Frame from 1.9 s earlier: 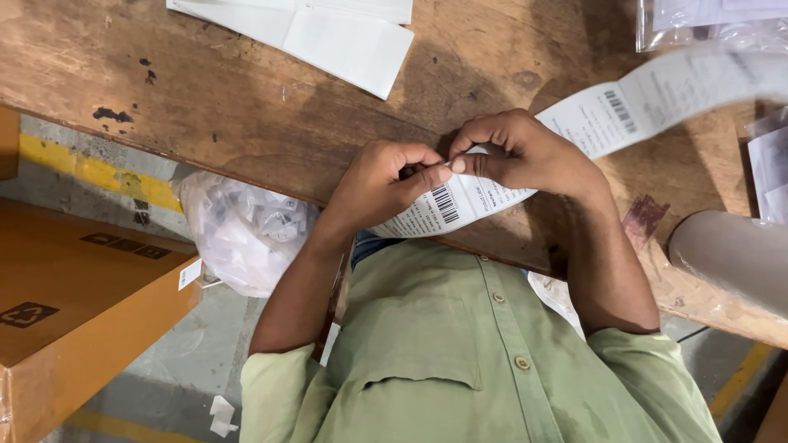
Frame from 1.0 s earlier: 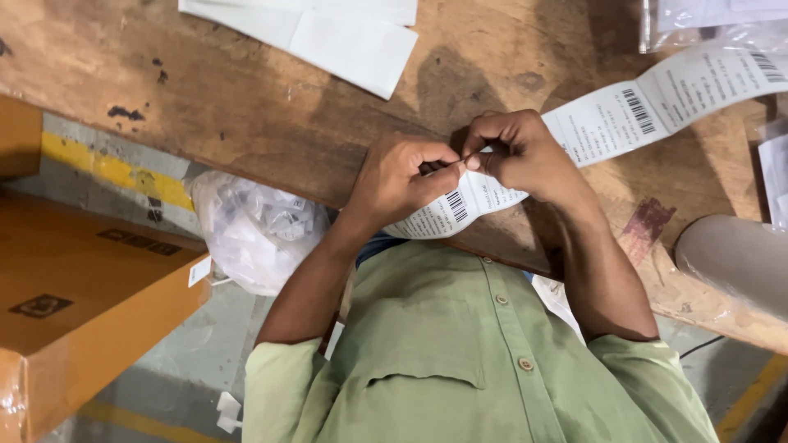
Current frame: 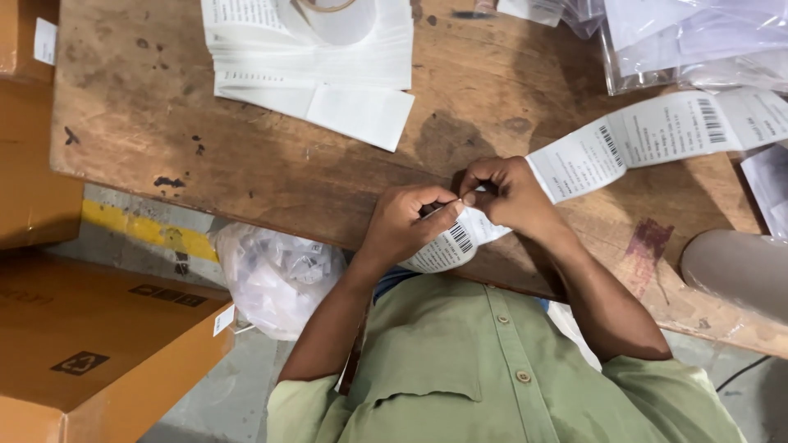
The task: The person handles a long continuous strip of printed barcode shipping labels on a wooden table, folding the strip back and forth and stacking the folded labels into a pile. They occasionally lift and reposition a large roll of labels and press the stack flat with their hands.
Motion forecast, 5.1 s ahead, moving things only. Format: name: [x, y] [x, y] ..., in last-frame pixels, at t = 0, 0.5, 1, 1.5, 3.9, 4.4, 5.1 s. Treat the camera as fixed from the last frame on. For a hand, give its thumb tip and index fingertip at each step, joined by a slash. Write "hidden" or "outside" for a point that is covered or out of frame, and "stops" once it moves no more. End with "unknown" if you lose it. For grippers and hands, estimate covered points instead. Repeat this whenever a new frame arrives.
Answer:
large roll of clear film: [741, 273] [741, 273] [741, 273] outside [776, 164] stops
long continuous barcode label strip: [579, 162] [415, 224] [441, 264] [426, 268] [519, 111] [544, 94] [547, 105]
short barcode label strip: hidden [663, 186] [660, 169] [631, 195] [642, 204] stops
left hand: [460, 207]/[457, 205] [411, 194]/[409, 190] [472, 238]/[467, 193] [455, 240]/[449, 203] [420, 189]/[425, 180] [425, 201]/[415, 158] [431, 177]/[432, 168]
right hand: [469, 199]/[464, 195] [520, 167]/[516, 160] [454, 148]/[467, 113] outside unknown

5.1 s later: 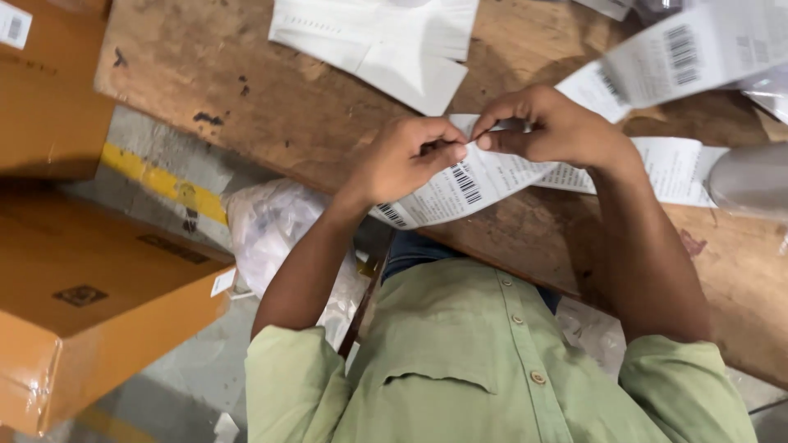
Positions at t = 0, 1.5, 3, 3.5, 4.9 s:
large roll of clear film: [754, 181] [754, 181] [754, 181] [754, 181] outside
long continuous barcode label strip: [585, 96] [601, 138] [421, 183] [445, 234] [472, 238]
short barcode label strip: hidden hidden [707, 89] [641, 160] [623, 182]
left hand: [463, 151]/[463, 145] [472, 180]/[465, 172] [426, 178]/[430, 136] [465, 213]/[482, 187] [496, 218]/[500, 191]
right hand: [481, 152]/[470, 141] [483, 179]/[473, 164] [535, 110]/[538, 107] [465, 137]/[472, 130] outside

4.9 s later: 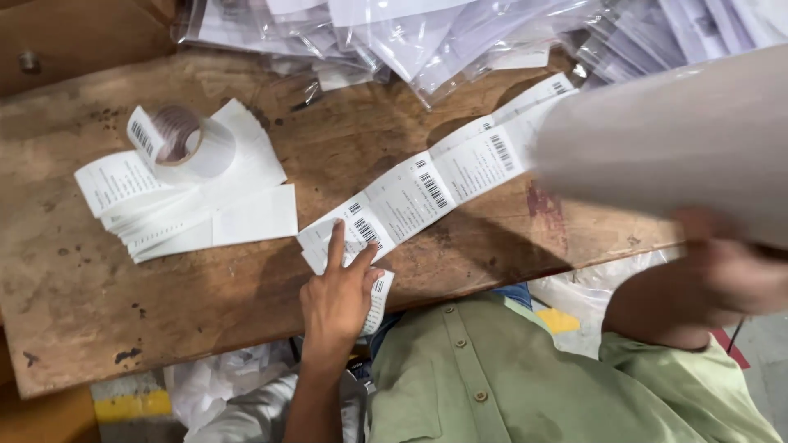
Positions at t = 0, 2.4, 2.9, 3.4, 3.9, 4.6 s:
large roll of clear film: [671, 141] [527, 115] stops
long continuous barcode label strip: [377, 299] [378, 160] [348, 184] [347, 180] [331, 175] [343, 177]
short barcode label strip: [449, 178] [362, 221] stops
left hand: [382, 270]/[374, 246] [313, 315]/[310, 297] [301, 290]/[307, 280] [300, 292]/[306, 285] [307, 282]/[304, 278] [298, 275]/[293, 273]
right hand: [584, 162]/[744, 102] [502, 46]/[520, 17] unknown

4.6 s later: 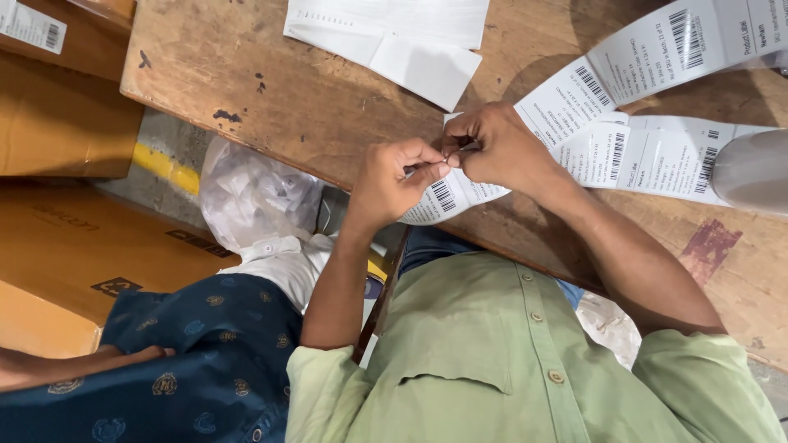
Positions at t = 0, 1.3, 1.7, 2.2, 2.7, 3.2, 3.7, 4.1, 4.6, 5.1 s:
large roll of clear film: [754, 172] [754, 172] [754, 172] [754, 172] outside outside outside outside outside outside
long continuous barcode label strip: [569, 105] [425, 190] [448, 228] [481, 240] [496, 236] [498, 228] [500, 233] [499, 233] [524, 263] [623, 64]
short barcode label strip: hidden [684, 87] [653, 135] [604, 157] [600, 171] [564, 154] [607, 168] [604, 167] [618, 148] [618, 148]
left hand: [447, 167]/[441, 163] [427, 182]/[422, 153] [467, 198]/[464, 165] [507, 208]/[511, 178] [528, 216]/[535, 173] [530, 207]/[538, 166] [534, 210]/[538, 168] [532, 211]/[533, 167] [599, 212]/[642, 143] [479, 217]/[487, 185]
right hand: [466, 159]/[452, 156] [535, 117]/[536, 108] [481, 147]/[474, 138] [615, 166]/[669, 122] outside [764, 158]/outside outside [786, 206]/outside [542, 248]/[588, 159] outside

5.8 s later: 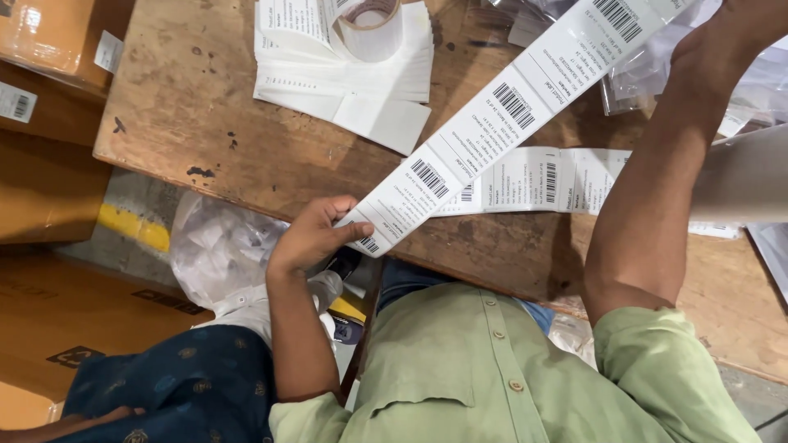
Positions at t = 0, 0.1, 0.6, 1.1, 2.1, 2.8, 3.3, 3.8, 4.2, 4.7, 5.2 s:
large roll of clear film: [745, 176] [745, 176] [745, 176] [745, 176] [745, 176] [745, 176] [745, 176] [745, 176] [745, 176] outside [682, 64]
long continuous barcode label strip: [505, 113] [503, 114] [504, 114] [409, 207] [479, 129] [377, 212] [351, 233] [414, 256] [432, 256] stops
short barcode label strip: hidden hidden hidden hidden hidden hidden [554, 157] [571, 154] [556, 178] [573, 183] [570, 180]
left hand: [372, 229]/[375, 223] [368, 227]/[371, 227] [382, 206]/[381, 212] [383, 210]/[384, 210] [382, 193]/[380, 186] [380, 181]/[379, 178] [357, 202]/[352, 184] [436, 227]/[436, 205] [456, 230]/[453, 201] [465, 232]/[462, 181] [467, 231]/[463, 183]
right hand: [716, 31]/[750, 2] [723, 36]/[755, 8] [655, 59]/[668, 32] [394, 172]/[372, 159] [402, 181]/[391, 186] [408, 174]/[401, 163] [399, 166]/[407, 162] [424, 166]/[425, 151] [723, 250]/outside [707, 151]/outside [711, 67]/outside

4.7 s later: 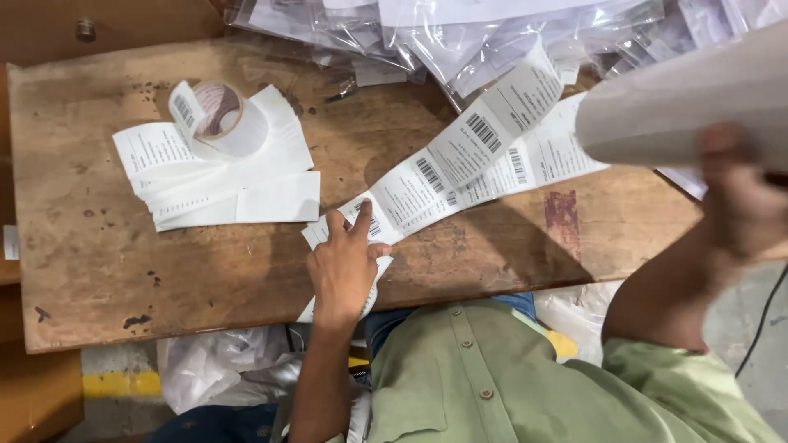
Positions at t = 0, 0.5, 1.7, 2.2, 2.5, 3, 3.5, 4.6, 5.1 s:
large roll of clear film: [689, 105] [470, 26] [619, 70] [588, 67] stops
long continuous barcode label strip: [373, 283] [373, 278] [360, 284] [391, 217] [389, 167] [385, 156] [391, 140] [389, 213] [329, 271]
short barcode label strip: [449, 160] [444, 158] [456, 176] [437, 180] stops
left hand: [390, 245]/[364, 203] [389, 243]/[365, 205] [367, 250]/[343, 218] [408, 250]/[350, 162] [367, 291]/[360, 251] [338, 305]/[338, 285] [337, 303]/[337, 291] [375, 254]/[371, 248] [323, 268]/[326, 265]
right hand: [524, 85]/[639, 6] [462, 31]/outside [570, 137]/[715, 94] [423, 207]/[432, 153] [439, 74]/[449, 53] [440, 41]/[445, 44] outside [332, 173]/[293, 150] [324, 267]/[280, 247]

